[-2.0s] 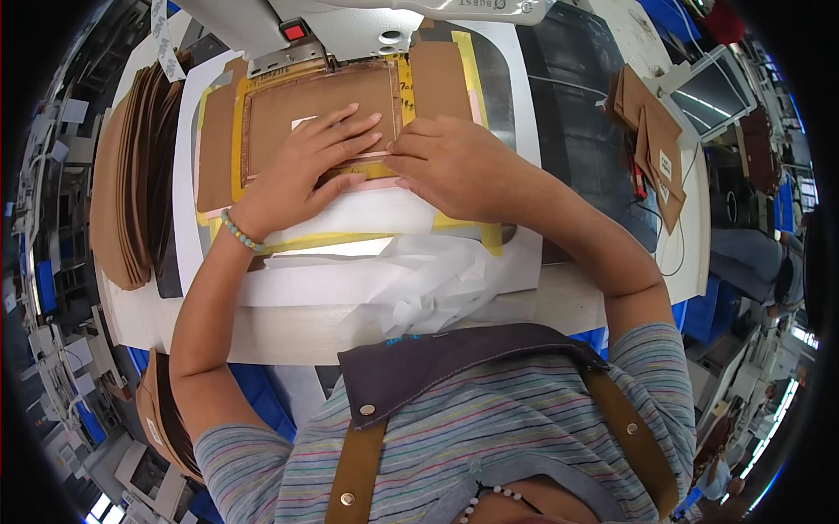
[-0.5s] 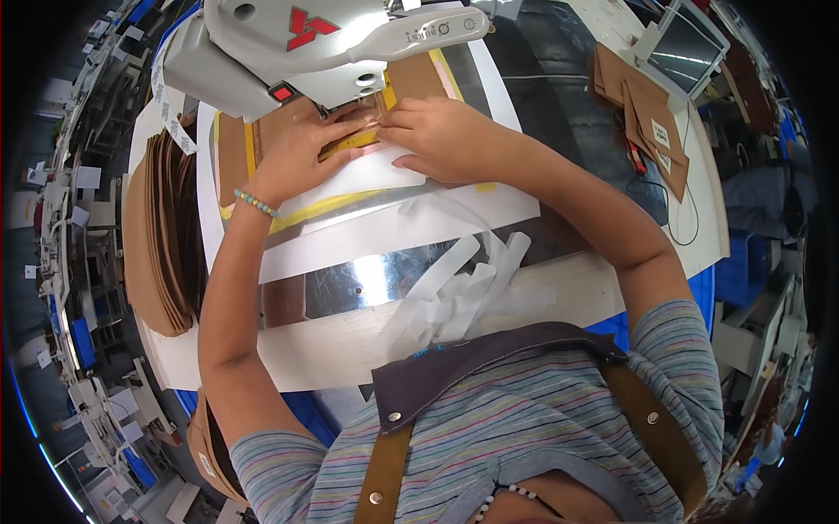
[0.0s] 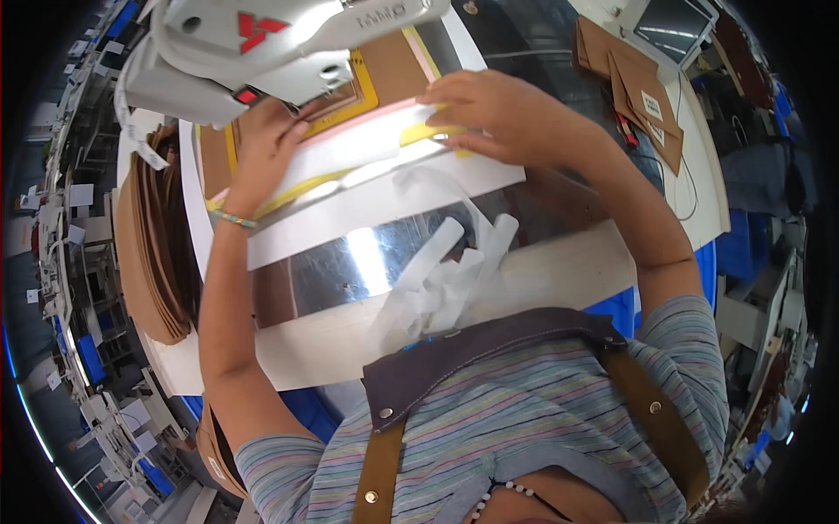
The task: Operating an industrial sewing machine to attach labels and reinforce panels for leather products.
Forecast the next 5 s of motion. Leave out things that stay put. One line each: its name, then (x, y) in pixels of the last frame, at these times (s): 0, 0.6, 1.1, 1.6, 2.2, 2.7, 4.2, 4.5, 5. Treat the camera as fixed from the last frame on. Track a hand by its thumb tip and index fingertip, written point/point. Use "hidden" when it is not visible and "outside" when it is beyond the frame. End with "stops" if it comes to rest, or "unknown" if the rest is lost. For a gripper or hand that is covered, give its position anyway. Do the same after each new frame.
brown leather panel with labeled pocket: (312, 94) (306, 111) (358, 81) (403, 59) (121, 238) (205, 439) (175, 436) stops
white reinforcement strip: (452, 190) (472, 172) (432, 158) (425, 197) (354, 212) (358, 207) (287, 215) (295, 197) (307, 177)
left hand: (299, 128)/(303, 110) (219, 151)/(209, 132) (261, 113)/(258, 108) (299, 96)/(291, 81) (82, 241)/(78, 242) (219, 495)/(217, 497) (185, 331)/(175, 304) (292, 197)/(300, 186) (303, 191)/(303, 193)
right hand: (450, 141)/(434, 122) (440, 154)/(444, 145) (417, 132)/(403, 161) (411, 191)/(392, 186) (371, 169)/(357, 161) (367, 167)/(358, 159) (309, 192)/(302, 184) (311, 180)/(308, 169) (317, 173)/(317, 158)

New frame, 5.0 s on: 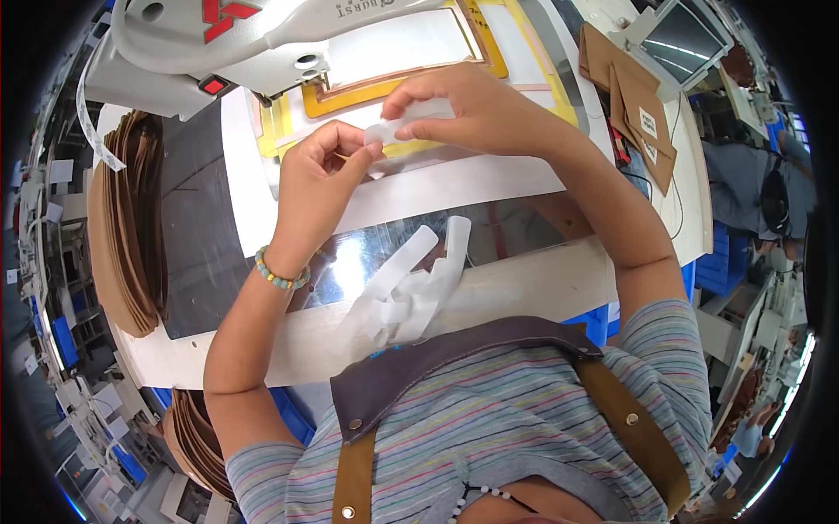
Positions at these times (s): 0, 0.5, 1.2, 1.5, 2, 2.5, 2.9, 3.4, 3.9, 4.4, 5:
white reinforcement strip: (406, 131) (400, 63) (394, 67) (391, 68) (382, 76) (373, 83) (403, 69) (400, 72) (401, 67) (390, 70) (388, 81)
left hand: (376, 149)/(374, 152) (313, 152)/(308, 126) (343, 161)/(313, 106) (343, 160)/(313, 107) (346, 160)/(316, 105) (343, 158)/(314, 104) (338, 156)/(313, 107) unknown
right hand: (409, 131)/(403, 116) (382, 54)/(380, 54) (367, 56)/(353, 50) (360, 65)/(351, 67) (357, 80)/(349, 81) (351, 78)/(344, 78) (455, 53)/(454, 50) (469, 60)/(469, 62) (468, 33)/(472, 44) (470, 55)/(471, 60) (342, 78)/(346, 81)

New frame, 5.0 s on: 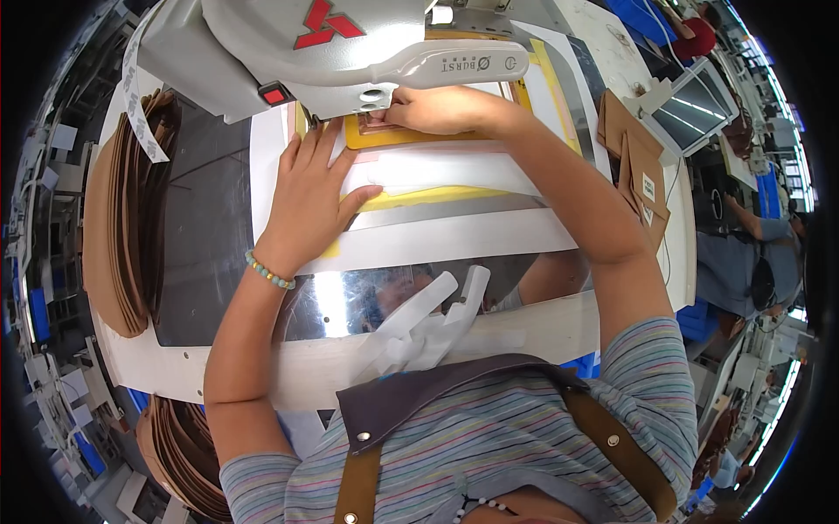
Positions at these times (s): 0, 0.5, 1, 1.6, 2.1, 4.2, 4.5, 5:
white reinforcement strip: (426, 123) (441, 109) (441, 109) (441, 109) (441, 109) hidden hidden hidden
plain brown leather panel: (100, 229) (100, 229) (94, 234) (97, 204) (231, 176) (451, 93) (442, 92) (442, 92)
left hand: (372, 187)/(353, 139) (288, 150)/(265, 109) (115, 186)/(115, 179) (90, 162)/(92, 162) (259, 228)/(266, 195) (372, 210)/(390, 163) (370, 220)/(381, 176) (374, 194)/(373, 154)
right hand: (383, 112)/(383, 114) (518, 100)/(497, 84) (531, 93)/(520, 84) (526, 99)/(512, 93) (386, 207)/(364, 192) (517, 190)/(512, 162) (516, 183)/(504, 161) (507, 211)/(518, 164)

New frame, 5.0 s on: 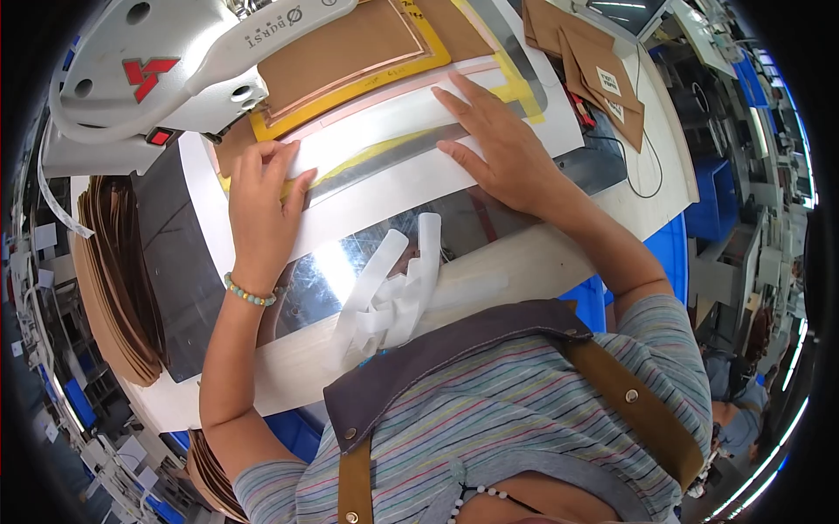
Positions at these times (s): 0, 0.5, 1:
left hand: (309, 177)/(294, 141) (313, 182)/(290, 144) (261, 186)/(247, 161)
right hand: (447, 148)/(442, 96) (449, 177)/(430, 123) (496, 86)/(486, 45)

